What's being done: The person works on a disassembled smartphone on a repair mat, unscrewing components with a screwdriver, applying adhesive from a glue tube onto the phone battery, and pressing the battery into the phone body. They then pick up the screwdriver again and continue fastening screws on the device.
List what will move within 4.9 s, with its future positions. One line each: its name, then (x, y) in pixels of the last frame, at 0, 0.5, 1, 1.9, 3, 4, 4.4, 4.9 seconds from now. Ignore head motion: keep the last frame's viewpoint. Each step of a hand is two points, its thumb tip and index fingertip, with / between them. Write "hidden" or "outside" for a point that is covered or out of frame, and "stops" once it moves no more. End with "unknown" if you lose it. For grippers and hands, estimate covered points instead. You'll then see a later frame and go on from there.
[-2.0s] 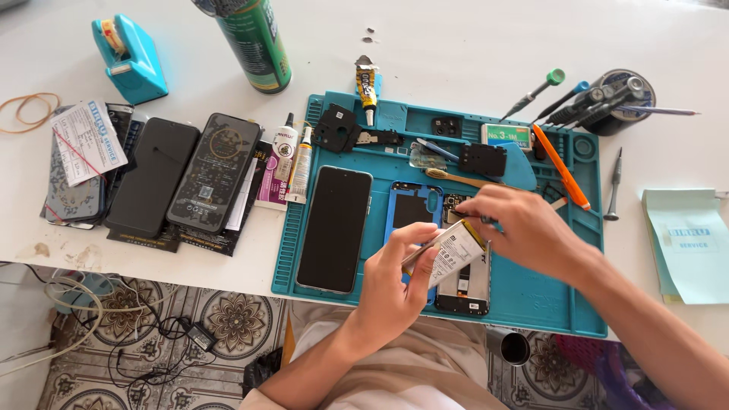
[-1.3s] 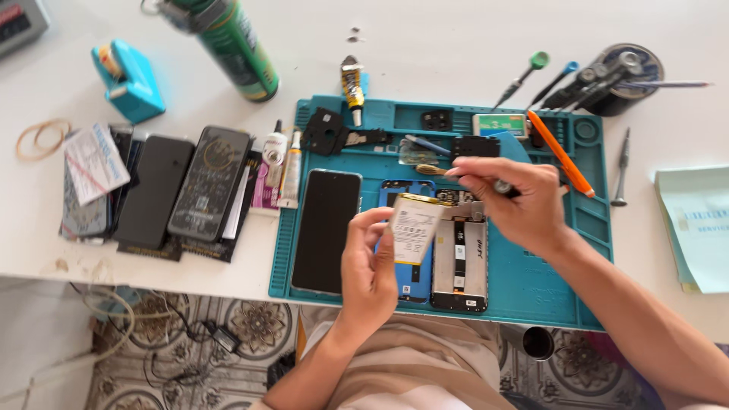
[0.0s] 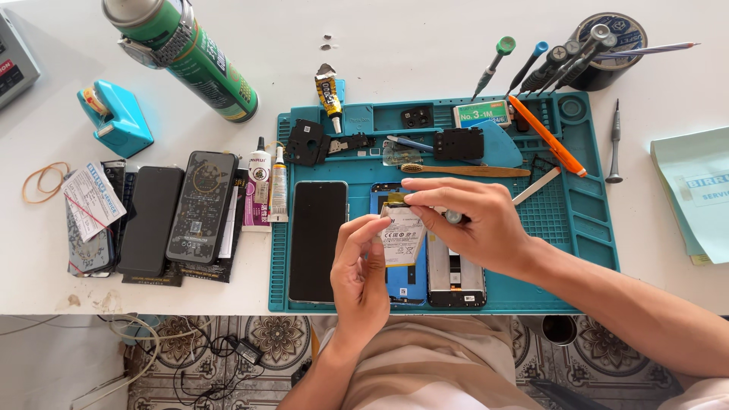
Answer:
white phone battery with yellow edges: (401, 232) (400, 233) (399, 235) (401, 236) (439, 224) (448, 222) (455, 233) (463, 242)
yellow and silver glue tube: (278, 188) (278, 188) (278, 188) (278, 188) (278, 188) (322, 203) (420, 244) (427, 239)
small white glue cap: (280, 153) (280, 153) (280, 153) (280, 153) (280, 153) (289, 184) (378, 225) (385, 267)
precision screwdriver with grey end cap: (451, 215) (485, 190) (472, 195) (458, 221) (511, 222) (480, 199) (486, 206) (494, 215)
left hand: (379, 241)/(389, 220) (376, 243)/(380, 232) (372, 244)/(373, 233) (378, 245)/(378, 231) (365, 248)/(364, 213) (327, 201)/(308, 183) (416, 249)/(390, 222) (413, 259)/(398, 252)
right hand: (420, 212)/(411, 199) (441, 193)/(436, 187) (432, 201)/(430, 192) (422, 217)/(424, 207) (460, 203)/(452, 192) (446, 194)/(434, 182) (452, 213)/(441, 196) (447, 235)/(437, 225)

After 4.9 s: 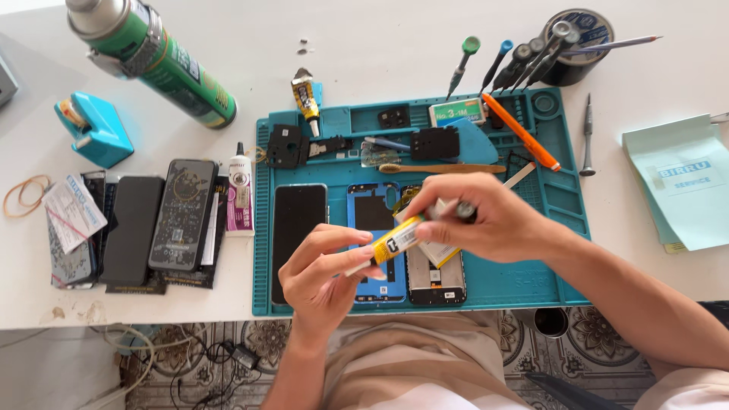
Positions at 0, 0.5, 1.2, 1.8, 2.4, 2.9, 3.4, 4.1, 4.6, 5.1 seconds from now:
yellow and silver glue tube: (401, 237) (394, 231) (393, 222) (394, 219) (393, 224) (395, 227) (395, 226) (397, 217) (394, 218) (390, 222)
small white glue cap: (359, 266) (353, 250) (354, 239) (346, 236) (352, 238) (359, 245) (358, 246) hidden hidden hidden
precision screwdriver with grey end cap: (464, 211) (465, 214) (463, 203) (464, 199) (463, 202) (464, 203) (464, 202) (466, 196) (468, 200) (473, 206)
left hand: (384, 258)/(367, 251) (342, 237)/(347, 263) (345, 225)/(350, 255) (360, 228)/(353, 225) (356, 228)/(353, 237) (357, 229)/(359, 263) (362, 240)/(359, 249) (365, 229)/(363, 240) (361, 229)/(360, 243) (349, 222)/(354, 256)
right hand: (419, 232)/(409, 223) (419, 227)/(412, 215) (419, 205)/(408, 205) (422, 198)/(408, 201) (421, 201)/(407, 204) (420, 204)/(406, 206) (422, 202)/(408, 204) (425, 193)/(413, 192) (420, 209)/(408, 194) (427, 210)/(412, 205)

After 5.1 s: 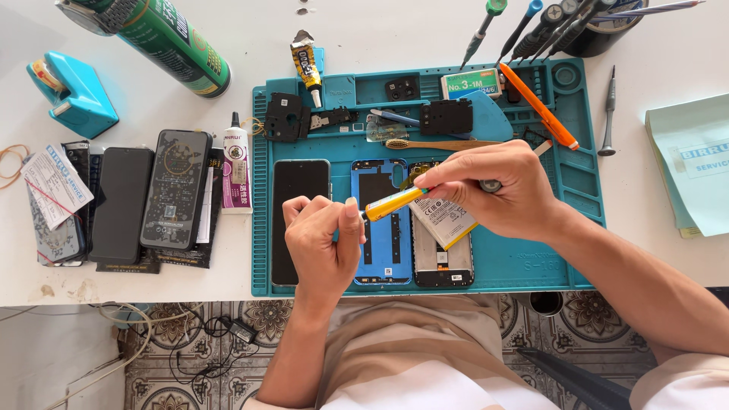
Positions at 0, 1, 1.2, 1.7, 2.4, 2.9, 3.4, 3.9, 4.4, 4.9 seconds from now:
yellow and silver glue tube: (398, 200) (416, 177) (422, 163) (440, 143) (439, 154) (432, 163) stops
small white glue cap: hidden (358, 213) (354, 209) (416, 239) (411, 228) stops
precision screwdriver with grey end cap: (489, 184) (502, 160) (510, 150) (504, 137) (494, 143) (484, 152) stops
left hand: (355, 200)/(359, 236) (349, 206)/(357, 239) (344, 203)/(355, 228) (415, 243)/(408, 235) (416, 233)/(396, 233) (413, 231)/(396, 227) stops
right hand: (438, 188)/(423, 182) (451, 157)/(443, 148) (460, 147)/(452, 138) (460, 124)/(459, 117) (453, 135)/(454, 129) (448, 142)/(450, 138) (449, 147)/(451, 144) stops

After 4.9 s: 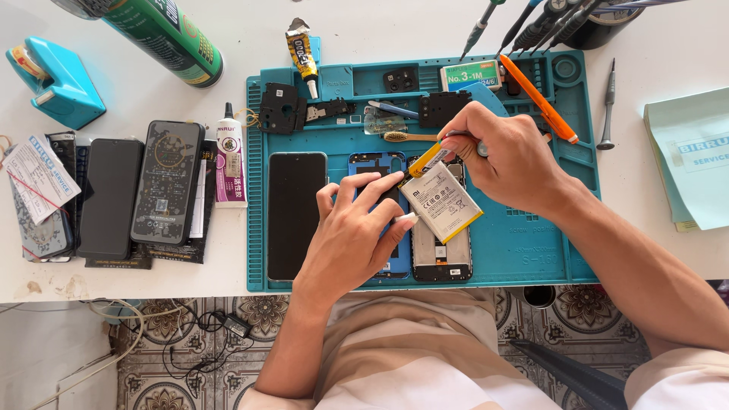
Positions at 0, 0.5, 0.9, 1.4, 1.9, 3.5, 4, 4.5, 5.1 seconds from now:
yellow and silver glue tube: (429, 158) (432, 156) (434, 155) (437, 154) (436, 155) (438, 152) (439, 152) (442, 150) (445, 147)
precision screwdriver with grey end cap: (482, 148) (486, 147) (488, 146) (490, 145) (490, 145) (492, 143) (493, 143) (494, 139) (497, 136)
right hand: (447, 137)/(454, 137) (450, 137)/(456, 136) (453, 136)/(458, 137) (455, 134)/(461, 135) (455, 135)/(461, 136) (457, 133)/(462, 134) (458, 131)/(464, 134) (461, 126)/(467, 130) (463, 124)/(470, 127)

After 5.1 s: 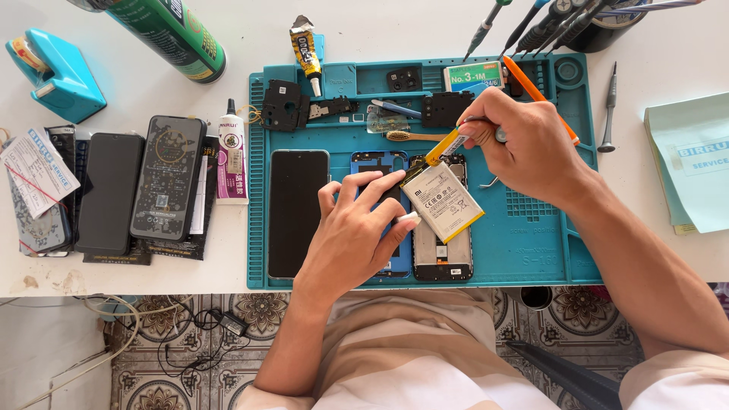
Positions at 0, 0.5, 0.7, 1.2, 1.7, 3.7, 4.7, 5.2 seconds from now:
yellow and silver glue tube: (448, 145) (451, 142) (454, 139) (457, 137) (462, 107) (442, 152) stops
small white glue cap: (408, 216) (409, 215) (409, 215) (409, 215) (407, 215) (379, 197) stops
precision screwdriver with grey end cap: (500, 134) (505, 131) (508, 129) (511, 125) (522, 111) (510, 131) stops
left hand: (414, 224)/(395, 222) (416, 224)/(397, 222) (416, 223)/(397, 221) (416, 223)/(397, 221) (413, 222)/(397, 220) (384, 200)/(379, 191) stops
right hand: (466, 121)/(473, 125) (471, 116)/(478, 121) (474, 113)/(479, 118) (477, 113)/(484, 117) (482, 90)/(493, 93) (475, 117)/(466, 126) stops

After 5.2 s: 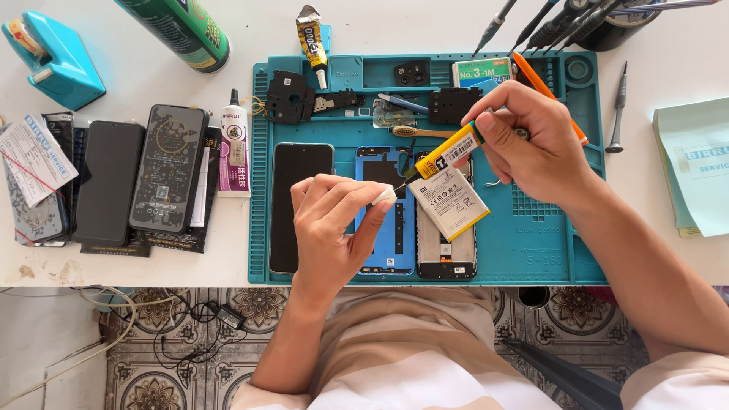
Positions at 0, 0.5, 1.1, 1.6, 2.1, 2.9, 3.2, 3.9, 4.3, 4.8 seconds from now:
yellow and silver glue tube: (449, 151) (450, 152) (450, 150) (451, 151) (448, 153) (434, 172) (433, 178) (433, 178) (429, 181) (342, 144)
precision screwdriver with grey end cap: (521, 133) (522, 135) (521, 134) (523, 134) (520, 138) (504, 164) (497, 169) (499, 166) (503, 158) hidden
left hand: (391, 199)/(387, 190) (390, 200)/(386, 190) (391, 200)/(385, 189) (390, 199)/(386, 189) (390, 198)/(384, 189) (392, 198)/(386, 187) (395, 202)/(389, 188) (396, 205)/(390, 185) (391, 203)/(383, 186) (322, 180)/(319, 170)
right hand: (483, 119)/(476, 126) (484, 119)/(476, 126) (485, 118)/(475, 125) (484, 121)/(477, 126) (481, 124)/(474, 128) (455, 180)/(445, 146) (448, 177)/(454, 182) (451, 172)/(465, 174) (452, 169)/(453, 161) (444, 147)/(430, 112)

